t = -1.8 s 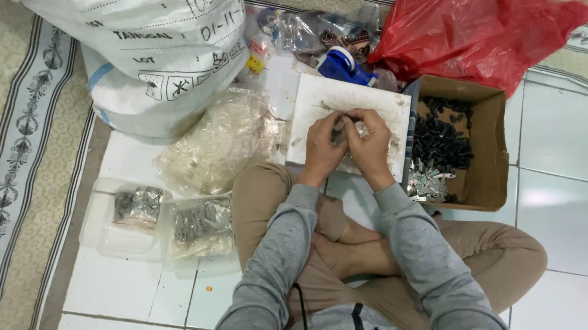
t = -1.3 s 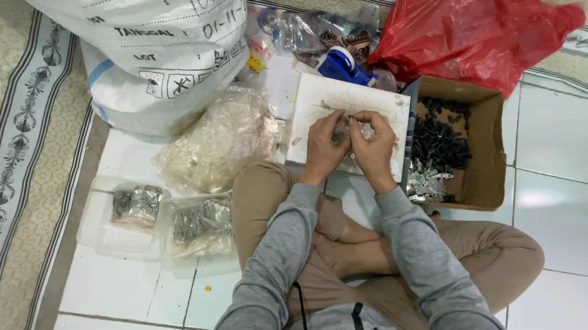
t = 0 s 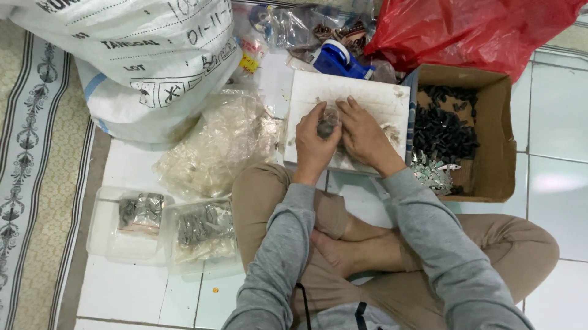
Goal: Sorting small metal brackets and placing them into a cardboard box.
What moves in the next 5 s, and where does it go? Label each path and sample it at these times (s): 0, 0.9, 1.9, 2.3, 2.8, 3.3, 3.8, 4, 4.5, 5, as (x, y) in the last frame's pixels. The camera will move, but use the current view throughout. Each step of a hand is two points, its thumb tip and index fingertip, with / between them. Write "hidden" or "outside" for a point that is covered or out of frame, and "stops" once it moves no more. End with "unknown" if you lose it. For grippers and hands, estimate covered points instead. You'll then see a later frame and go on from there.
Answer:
right hand: (342, 128)/(332, 112) (356, 130)/(354, 124) (344, 105)/(343, 102) (347, 106)/(347, 102) (349, 118)/(346, 108) (360, 150)/(371, 136) (350, 152)/(355, 117) (352, 138)/(352, 122) (358, 139)/(365, 121) (358, 138)/(365, 127)

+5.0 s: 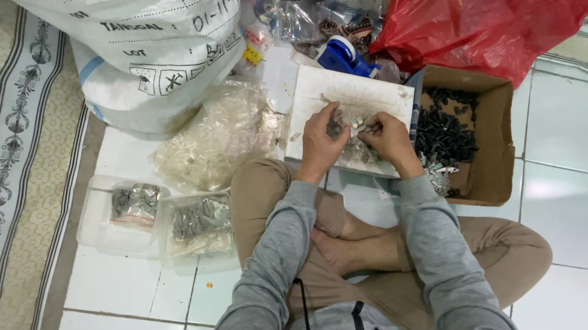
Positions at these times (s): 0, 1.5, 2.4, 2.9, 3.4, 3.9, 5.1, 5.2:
small clear plastic bag of metal brackets: (336, 125) (338, 125) (343, 128) (349, 131) (351, 137) (341, 139) (346, 134) (341, 136)
left hand: (348, 129)/(339, 104) (349, 130)/(341, 104) (349, 134)/(345, 107) (357, 135)/(356, 115) (347, 130)/(346, 130) (339, 132)/(338, 130) (327, 137)/(327, 137) (322, 138)/(322, 143)
right hand: (361, 138)/(368, 127) (354, 132)/(355, 124) (359, 110)/(353, 101) (359, 131)/(354, 126) (377, 129)/(391, 109) (337, 166)/(347, 131) (357, 126)/(357, 128) (345, 127)/(346, 128)

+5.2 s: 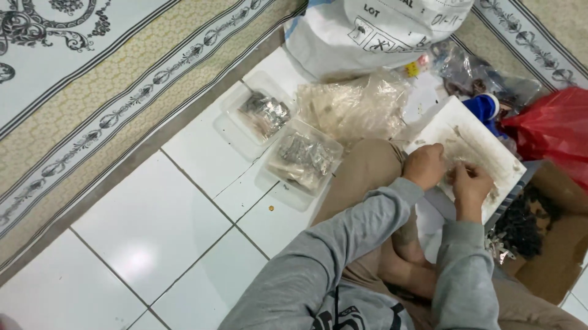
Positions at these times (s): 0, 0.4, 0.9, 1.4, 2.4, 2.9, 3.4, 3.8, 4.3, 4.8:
small clear plastic bag of metal brackets: (449, 168) (425, 140) (264, 108) (256, 99) stops
handful of shiny metal brackets: hidden hidden hidden hidden hidden hidden hidden hidden (476, 223) (501, 226)
left hand: (440, 158)/(437, 162) (419, 127)/(422, 121) (251, 106)/(248, 102) (332, 118)/(317, 98) (477, 213)/(475, 214) (472, 210)/(465, 215) (491, 216)/(485, 220) (481, 218)/(475, 215) (479, 218)/(477, 218) (507, 221)/(511, 226)
right hand: (458, 163)/(456, 164) (430, 129)/(428, 123) (279, 99)/(281, 81) (448, 171)/(446, 167) (492, 244)/(484, 242) (476, 232)/(475, 227) (483, 231)/(491, 225) (482, 230)/(492, 225) (473, 231)/(475, 222) (505, 227)/(505, 226)

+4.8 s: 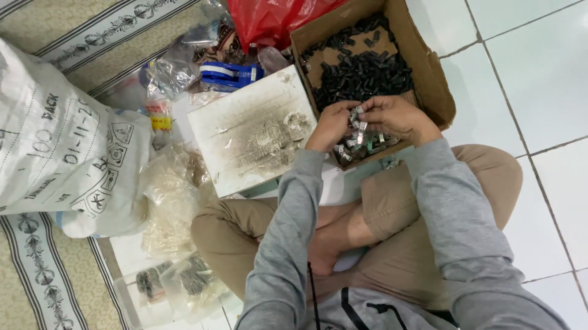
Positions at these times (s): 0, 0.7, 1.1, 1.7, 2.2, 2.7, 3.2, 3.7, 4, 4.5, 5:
handful of shiny metal brackets: (356, 117) (360, 110) (362, 110) (334, 104) (258, 135) (257, 140) stops
left hand: (350, 115)/(362, 106) (351, 106)/(355, 100) (356, 107)/(355, 94) (329, 106)/(326, 87) (246, 136)/(244, 117) (235, 138)/(233, 134) (346, 141)/(349, 132) (349, 123)/(352, 122) (348, 124)/(353, 126) (347, 125)/(354, 126) (358, 119)/(361, 110)
right hand: (357, 117)/(359, 112) (373, 111)/(372, 90) (372, 109)/(368, 96) (340, 107)/(334, 96) (265, 129)/(253, 119) (295, 119)/(279, 107) (383, 125)/(378, 122) (374, 126)/(365, 115) (374, 126)/(363, 116) (365, 127)/(359, 114) (366, 120)/(366, 118)

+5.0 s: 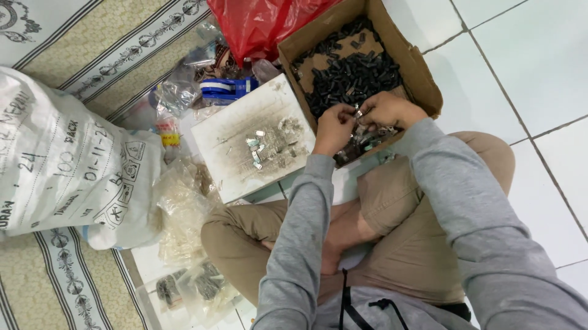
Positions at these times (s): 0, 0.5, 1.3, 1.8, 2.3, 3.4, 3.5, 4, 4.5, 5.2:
handful of shiny metal brackets: (357, 115) (356, 115) (352, 111) (368, 115) (348, 112) (255, 150) stops
left hand: (351, 120)/(354, 111) (356, 118)/(353, 111) (353, 115)/(352, 105) (365, 116)/(370, 109) (342, 113)/(345, 104) (256, 176)/(236, 153) (256, 170)/(245, 154) (326, 149)/(328, 139) (335, 126)/(336, 129) (336, 126)/(337, 126)
right hand: (359, 120)/(360, 118) (360, 115)/(358, 108) (357, 112)/(356, 103) (377, 108)/(375, 103) (351, 107)/(347, 101) (266, 144)/(253, 131) (264, 147)/(253, 140) (369, 130)/(366, 123) (358, 125)/(350, 122) (354, 124)/(349, 125)

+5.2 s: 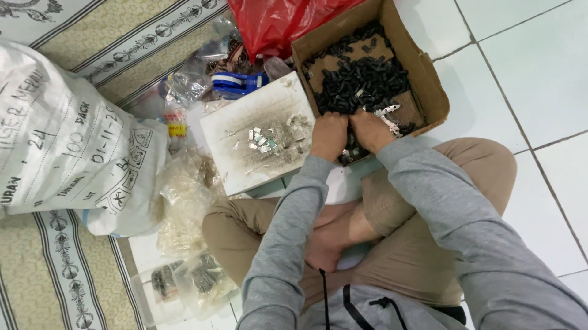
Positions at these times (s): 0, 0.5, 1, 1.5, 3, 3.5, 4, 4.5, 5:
handful of shiny metal brackets: hidden (350, 117) (318, 120) (262, 135) stops
left hand: (341, 125)/(342, 125) (340, 118)/(347, 108) (319, 118)/(317, 111) (255, 138)/(255, 132) (263, 138)/(252, 125) (283, 157)/(239, 142) (310, 138)/(304, 126) (346, 124)/(346, 130) (343, 123)/(344, 126)
right hand: (359, 124)/(354, 126) (355, 121)/(354, 118) (321, 124)/(320, 120) (268, 134)/(267, 131) (360, 94)/(363, 90) (270, 130)/(270, 124) (376, 116)/(375, 108) (366, 124)/(362, 123) (363, 125)/(362, 127)

